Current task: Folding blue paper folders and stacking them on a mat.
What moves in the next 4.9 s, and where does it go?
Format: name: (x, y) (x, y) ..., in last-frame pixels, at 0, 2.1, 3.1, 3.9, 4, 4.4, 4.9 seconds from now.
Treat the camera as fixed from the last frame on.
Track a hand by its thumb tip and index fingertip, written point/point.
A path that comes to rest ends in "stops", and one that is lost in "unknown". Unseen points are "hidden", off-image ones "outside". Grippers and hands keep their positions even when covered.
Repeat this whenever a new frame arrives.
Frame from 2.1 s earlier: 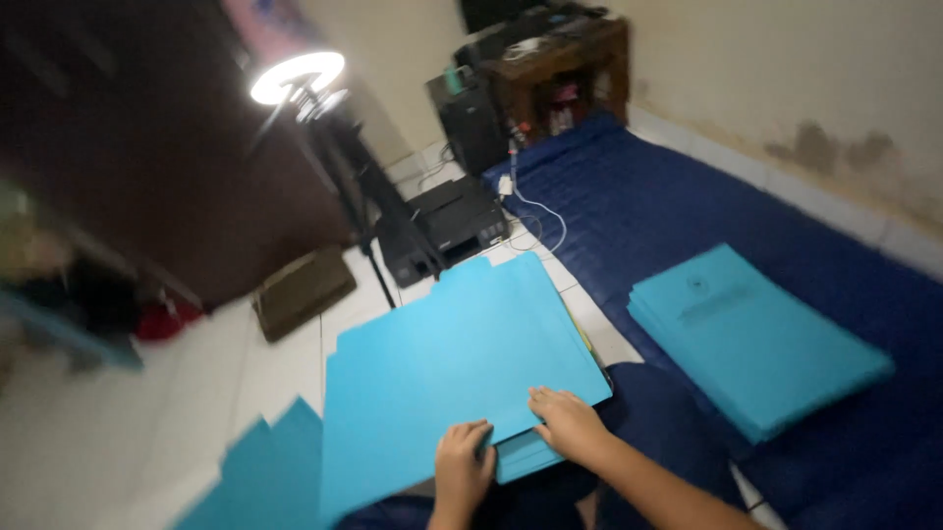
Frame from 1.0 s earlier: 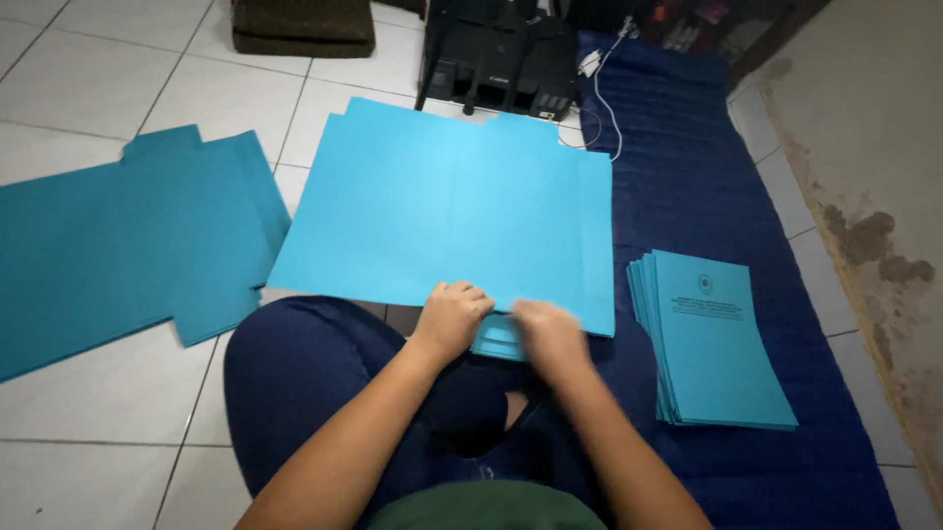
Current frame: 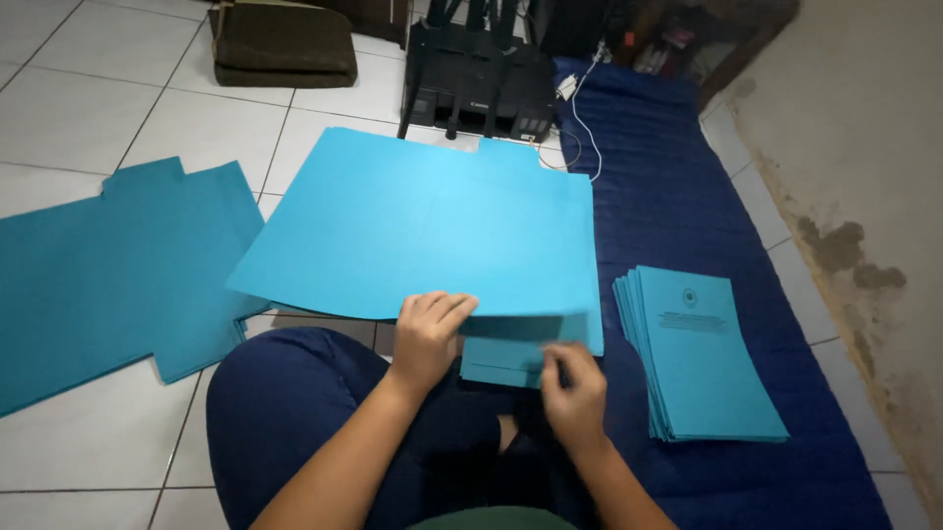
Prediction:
blue paper folder: (435, 228) (415, 220) (485, 237) (467, 258) (469, 259) (474, 263) (463, 265)
left hand: (447, 319)/(475, 305) (461, 344)/(492, 320) (396, 191)/(393, 174) (431, 243)/(416, 219) (426, 243)/(408, 221) (429, 247)/(395, 221) (458, 363)/(474, 302)
right hand: (551, 356)/(550, 343) (558, 225)/(567, 215) (588, 220)/(597, 207) (443, 242)/(433, 214) (431, 242)/(418, 213) (534, 241)/(549, 216) (545, 272)/(575, 251)

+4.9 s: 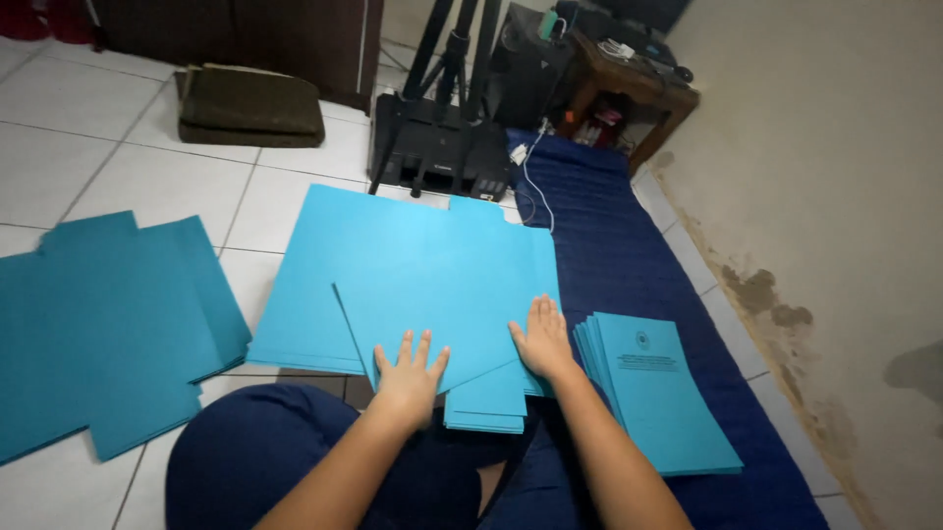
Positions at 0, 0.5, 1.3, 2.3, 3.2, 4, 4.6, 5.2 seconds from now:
blue paper folder: (435, 317) (457, 296) (475, 324) (664, 403) (658, 394) stops
blue paper folder: (405, 243) (405, 243) (405, 243) (405, 243) (460, 284) (388, 300) (390, 293) (373, 300)
left hand: (429, 415)/(444, 353) (409, 360)/(419, 356) (442, 391)/(437, 391) (628, 453)/(626, 459) (477, 426)/(489, 363) (466, 361)/(462, 336) (449, 377)/(456, 372) (461, 385)/(490, 357)
right hand: (509, 322)/(534, 302) (568, 344)/(579, 322) (544, 397)/(535, 390) (712, 479)/(709, 478) (536, 418)/(546, 389) (489, 394)/(476, 364) (505, 384)/(488, 374) (527, 362)/(543, 330)

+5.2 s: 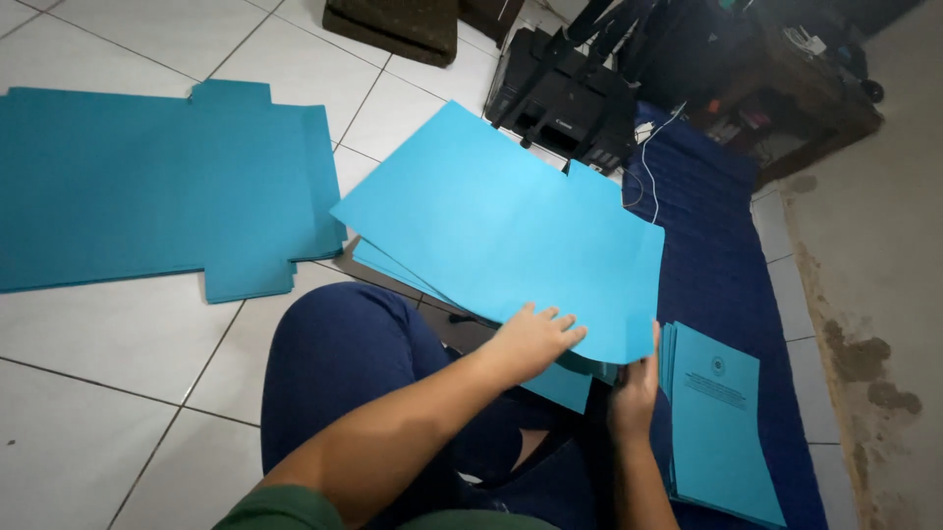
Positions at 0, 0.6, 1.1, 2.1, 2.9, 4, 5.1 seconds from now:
blue paper folder: (508, 236) (504, 233) (495, 238) (581, 291) (538, 286) (550, 275) (610, 296)
left hand: (546, 344)/(583, 327) (555, 366)/(575, 367) (543, 366)/(576, 366) (514, 251)/(522, 249) (510, 269)/(494, 231) (504, 327)/(510, 330) (555, 333)/(544, 311)
right hand: (637, 345)/(654, 319) (588, 346)/(598, 321) (624, 263)/(639, 251) (675, 299)/(691, 280) (520, 259)/(519, 232) (634, 335)/(650, 315) (653, 401)/(664, 384)

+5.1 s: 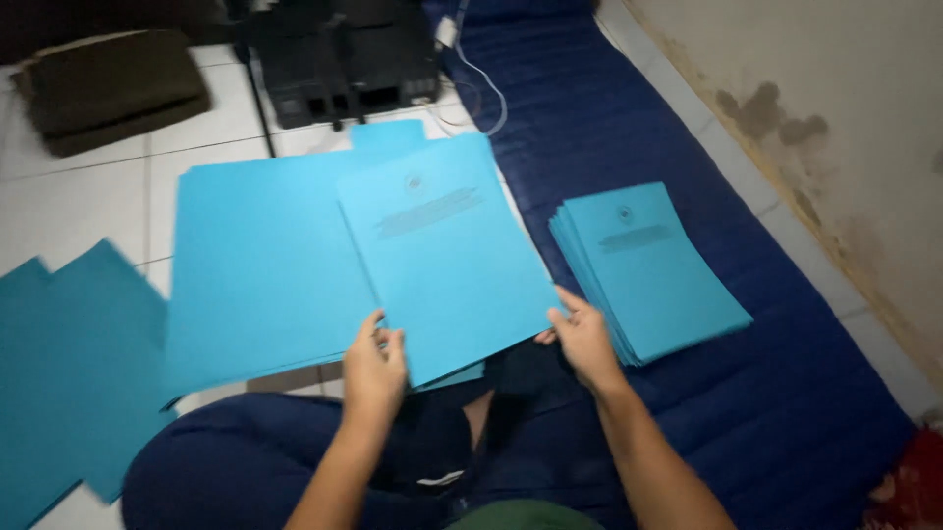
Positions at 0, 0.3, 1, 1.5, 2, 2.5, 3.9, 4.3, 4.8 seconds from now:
blue paper folder: (442, 253) (629, 209) (652, 257) (646, 267) (636, 252) stops
blue paper folder: (280, 265) (280, 265) (280, 265) (280, 265) (280, 265) (280, 265) (328, 241) (336, 237) (341, 234)
left hand: (403, 330)/(387, 314) (580, 282)/(566, 263) (643, 318)/(601, 304) (662, 380)/(664, 368) (400, 303)/(385, 261) (407, 338)/(379, 264) (398, 359)/(378, 271) (410, 311)/(396, 309) (418, 310)/(412, 284)
right hand: (553, 312)/(558, 286) (714, 297)/(721, 278) (712, 290)/(735, 280) (671, 298)/(698, 269) (625, 334)/(630, 310) (450, 343)/(435, 292) (434, 361)/(422, 310) (440, 293)/(439, 265) (455, 290)/(431, 283)

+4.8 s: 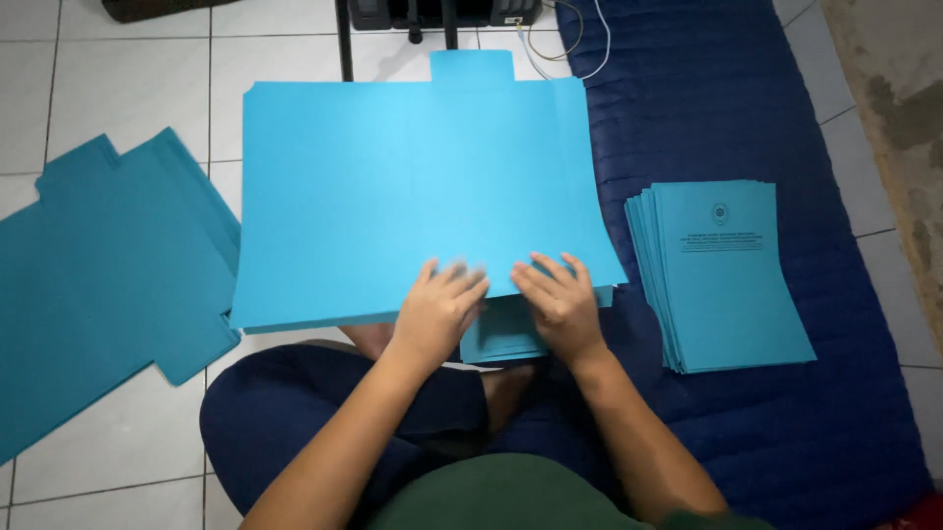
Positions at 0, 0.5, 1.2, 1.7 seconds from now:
blue paper folder: (420, 199) (397, 191) (353, 199) (349, 194)
left hand: (486, 301)/(486, 274) (476, 302)/(486, 282) (447, 313)/(479, 274) (460, 311)/(493, 283)
right hand: (528, 289)/(506, 276) (526, 292)/(504, 287) (521, 274)/(513, 248) (493, 240)/(499, 198)

